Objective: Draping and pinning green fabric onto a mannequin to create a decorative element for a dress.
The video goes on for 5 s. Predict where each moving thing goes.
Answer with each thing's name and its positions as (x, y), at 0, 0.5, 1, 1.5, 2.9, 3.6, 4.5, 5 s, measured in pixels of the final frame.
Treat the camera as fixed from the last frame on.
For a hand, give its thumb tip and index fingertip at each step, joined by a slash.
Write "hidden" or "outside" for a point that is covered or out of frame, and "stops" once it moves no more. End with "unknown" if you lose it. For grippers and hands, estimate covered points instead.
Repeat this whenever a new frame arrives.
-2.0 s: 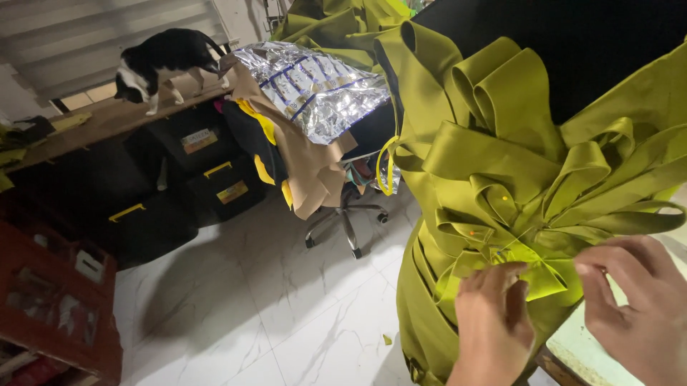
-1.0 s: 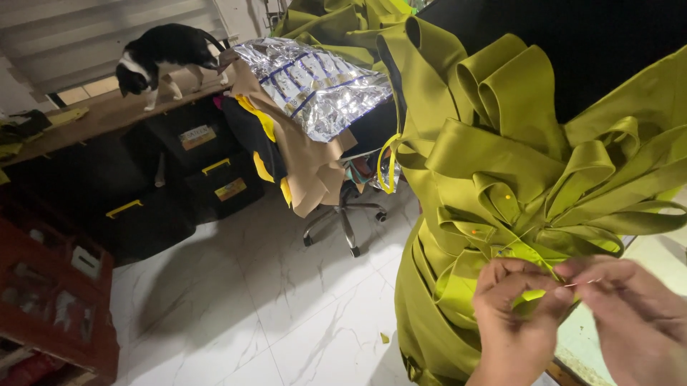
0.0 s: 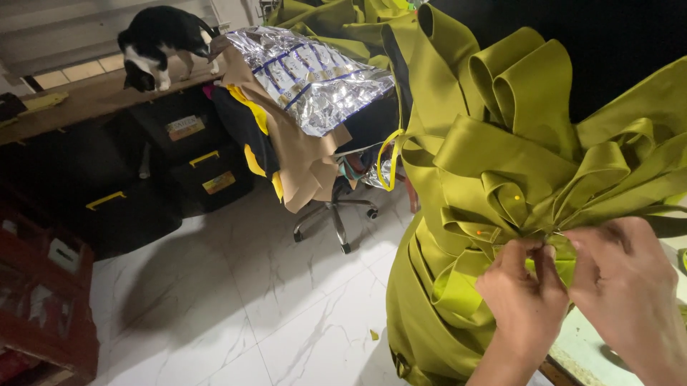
sewing needle with green thread: (557, 233) (554, 238) hidden hidden hidden (548, 291) (538, 334) (569, 237)
left hand: (543, 248)/(543, 250) (544, 249)/(545, 252) (525, 262)/(527, 257) (526, 254)/(531, 258) (498, 260)/(491, 262) (555, 298)/(547, 294) (547, 338)/(534, 334) (512, 261)/(516, 251)
right hand: (591, 248)/(570, 232) (580, 247)/(563, 239) (624, 357)/(609, 335) outside/(567, 378) (550, 330)/(555, 320) (559, 303)/(555, 288) (544, 350)/(539, 333) (587, 243)/(581, 244)

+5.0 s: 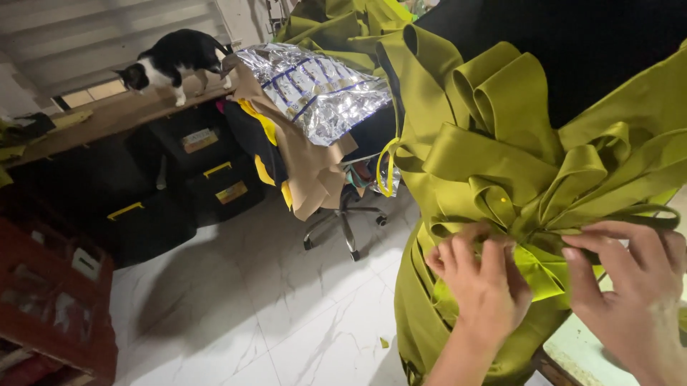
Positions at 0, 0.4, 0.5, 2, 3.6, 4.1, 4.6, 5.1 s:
sewing needle with green thread: (558, 233) (551, 230) (550, 229) (544, 228) hidden hidden hidden hidden
left hand: (503, 257)/(506, 246) (513, 248)/(514, 229) (517, 247)/(516, 228) (513, 228)/(531, 224) (527, 296)/(523, 295) (528, 251)/(533, 251) (513, 259)/(530, 248) (501, 265)/(508, 259)
right hand: (576, 239)/(570, 239) (566, 229)/(566, 236) (565, 229)/(564, 234) (553, 220)/(561, 223) unknown

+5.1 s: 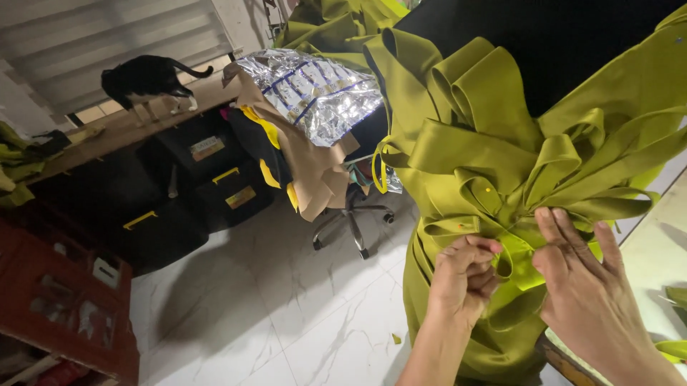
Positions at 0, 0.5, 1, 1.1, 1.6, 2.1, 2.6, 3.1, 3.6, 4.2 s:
sewing needle with green thread: hidden hidden (543, 228) (542, 224) (533, 222) (533, 219) (535, 218) hidden hidden hidden
left hand: (490, 255)/(495, 249) (497, 247)/(494, 244) (498, 244)/(503, 250) (500, 247)/(503, 247) (492, 254)/(499, 252) (496, 255)/(500, 252) (500, 273)/(507, 260) (515, 257)/(519, 254) (508, 251)/(512, 232) (512, 205)/(514, 221)
right hand: (572, 281)/(547, 273) (608, 266)/(591, 264) (558, 236)/(559, 236) (555, 241)/(554, 230) (552, 235)/(544, 229) (554, 233)/(544, 228) (553, 231)/(546, 229) (554, 222)/(548, 228) (553, 218)/(549, 223) (564, 224)/(557, 219)

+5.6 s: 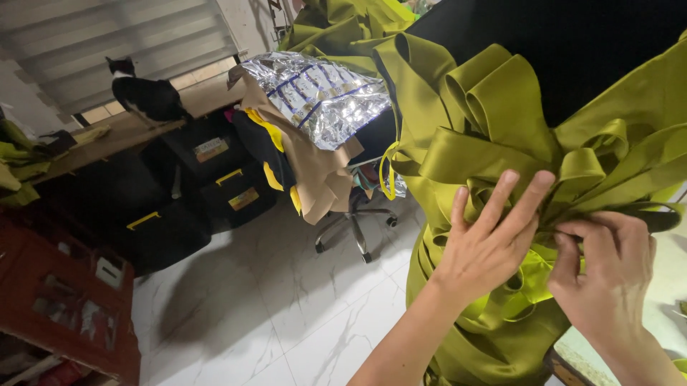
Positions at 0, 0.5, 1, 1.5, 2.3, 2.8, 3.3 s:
left hand: (525, 215)/(533, 211) (541, 210)/(539, 226) (509, 234)/(539, 197) (517, 260)/(536, 266) (394, 299)/(412, 277) (305, 326)/(318, 336) (542, 300)/(578, 295)
right hand: (570, 232)/(567, 227) (581, 234)/(571, 230) (582, 237)/(571, 229) (535, 291)/(550, 273) (578, 294)/(563, 279) (513, 287)/(518, 272) (542, 302)/(533, 289)

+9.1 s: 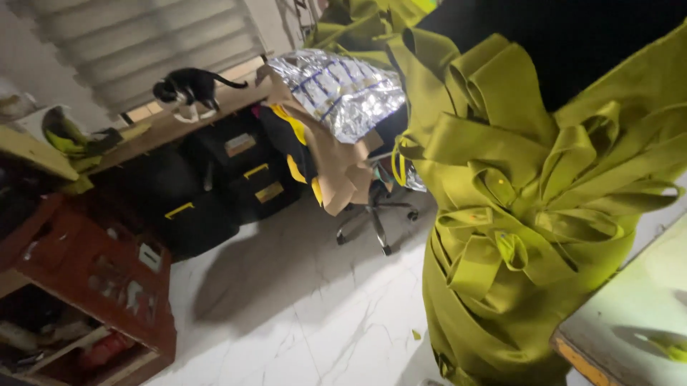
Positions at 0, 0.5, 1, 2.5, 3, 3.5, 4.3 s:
small pinned green fabric loop: hidden hidden hidden (575, 220) (532, 185) stops

